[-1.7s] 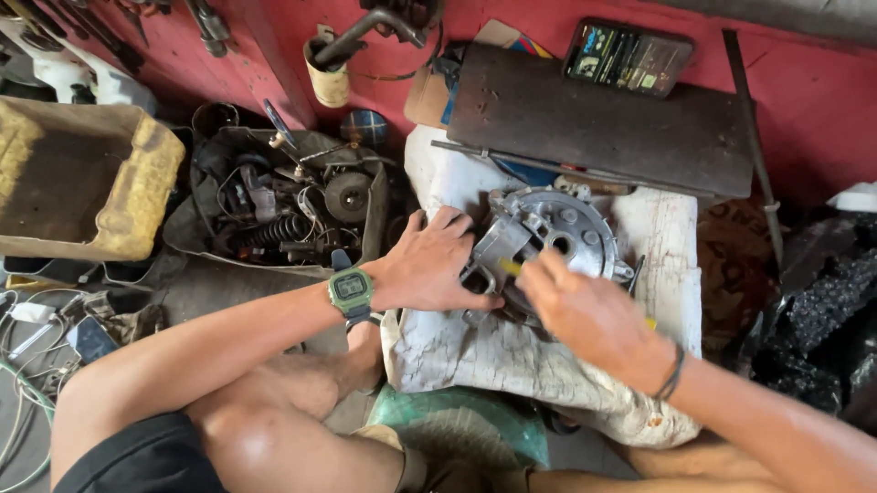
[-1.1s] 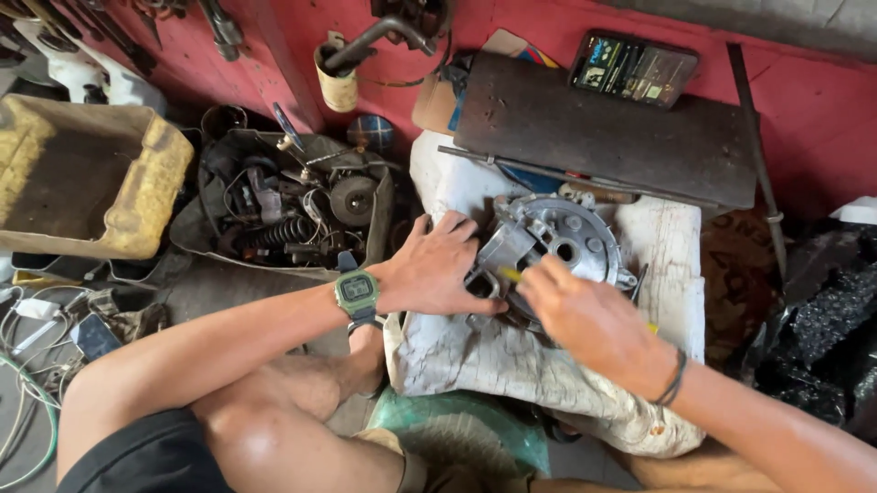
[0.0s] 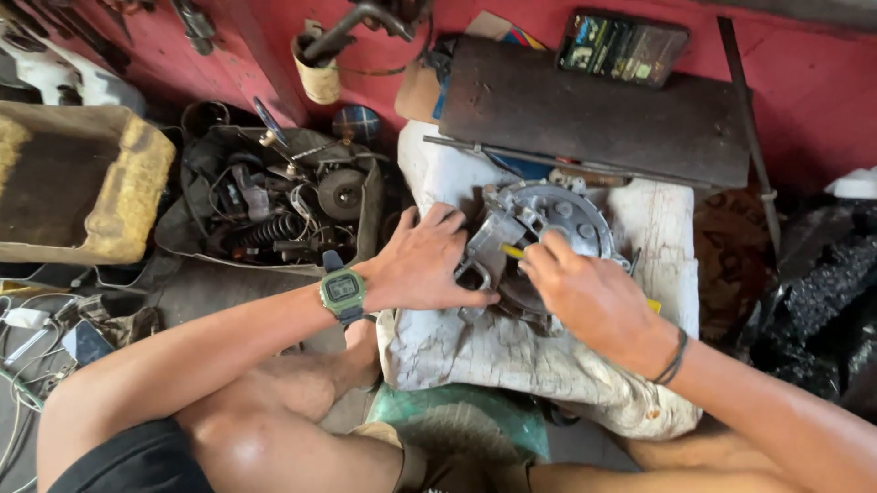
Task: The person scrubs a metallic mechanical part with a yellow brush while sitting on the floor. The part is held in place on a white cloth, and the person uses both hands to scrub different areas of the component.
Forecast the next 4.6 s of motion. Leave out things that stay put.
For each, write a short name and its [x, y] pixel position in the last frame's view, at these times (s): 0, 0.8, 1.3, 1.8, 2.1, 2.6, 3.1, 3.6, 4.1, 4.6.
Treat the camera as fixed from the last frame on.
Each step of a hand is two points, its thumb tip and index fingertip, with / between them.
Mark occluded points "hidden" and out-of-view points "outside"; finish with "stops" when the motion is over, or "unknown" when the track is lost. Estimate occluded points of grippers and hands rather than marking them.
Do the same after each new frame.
yellow brush: [575, 278] [573, 288] [574, 290] [572, 299] [569, 301] [577, 298] [576, 281] [579, 282] [586, 264] [580, 288]
right hand: [533, 269]/[544, 266] [536, 283]/[536, 273] [533, 283]/[537, 275] [529, 290]/[535, 286] [526, 295]/[534, 288] [534, 293]/[546, 289] [537, 274]/[551, 273] [536, 275]/[546, 269] [534, 276]/[546, 271] [531, 292]/[534, 285]

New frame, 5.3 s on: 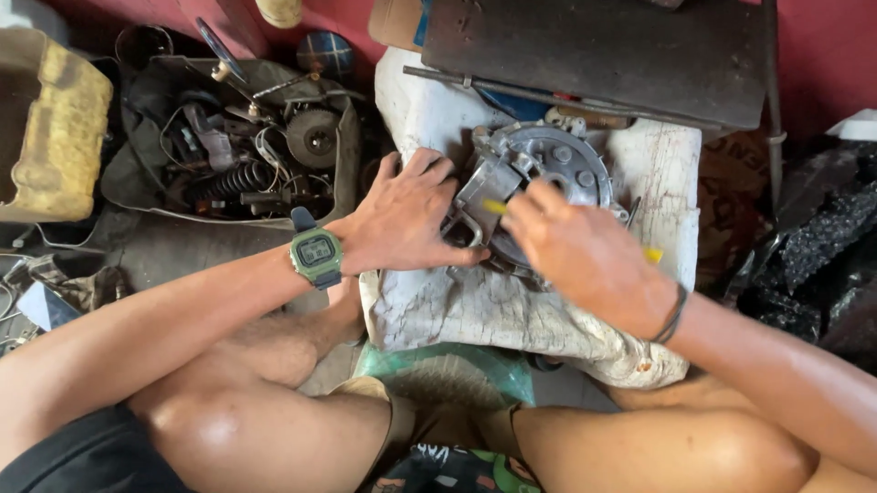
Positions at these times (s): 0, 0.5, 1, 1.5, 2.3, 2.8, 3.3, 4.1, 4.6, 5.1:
yellow brush: [566, 229] [556, 221] [545, 218] [548, 215] [546, 233] [542, 232] [596, 181] [568, 161] [563, 172] [558, 212]
left hand: [481, 257]/[440, 211] [481, 257]/[440, 210] [478, 257]/[441, 211] [481, 254]/[443, 211] [485, 251]/[444, 207] [485, 255]/[443, 207] [484, 252]/[445, 208] [481, 254]/[446, 194] [478, 258]/[450, 194] [482, 256]/[445, 206]
right hand: [516, 227]/[525, 219] [512, 215]/[519, 210] [499, 214]/[506, 209] [502, 213]/[504, 206] [507, 222]/[509, 215] [514, 223]/[516, 220] [546, 190]/[545, 181] [502, 182]/[548, 180] [504, 201]/[541, 188] [511, 209]/[510, 194]

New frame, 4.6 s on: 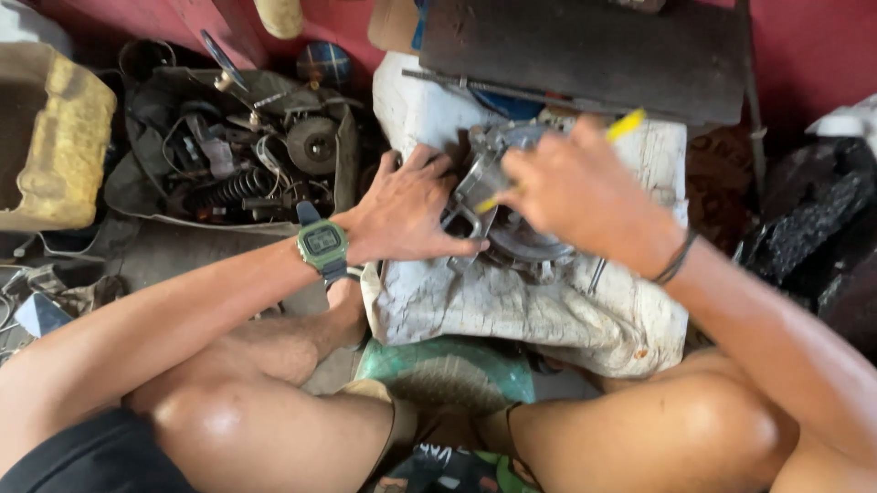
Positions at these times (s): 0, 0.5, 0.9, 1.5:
yellow brush: [558, 164] [554, 204] [554, 199] [550, 214]
right hand: [500, 194]/[537, 180] [508, 202]/[507, 187] [517, 192]/[513, 183] [498, 211]/[520, 212]

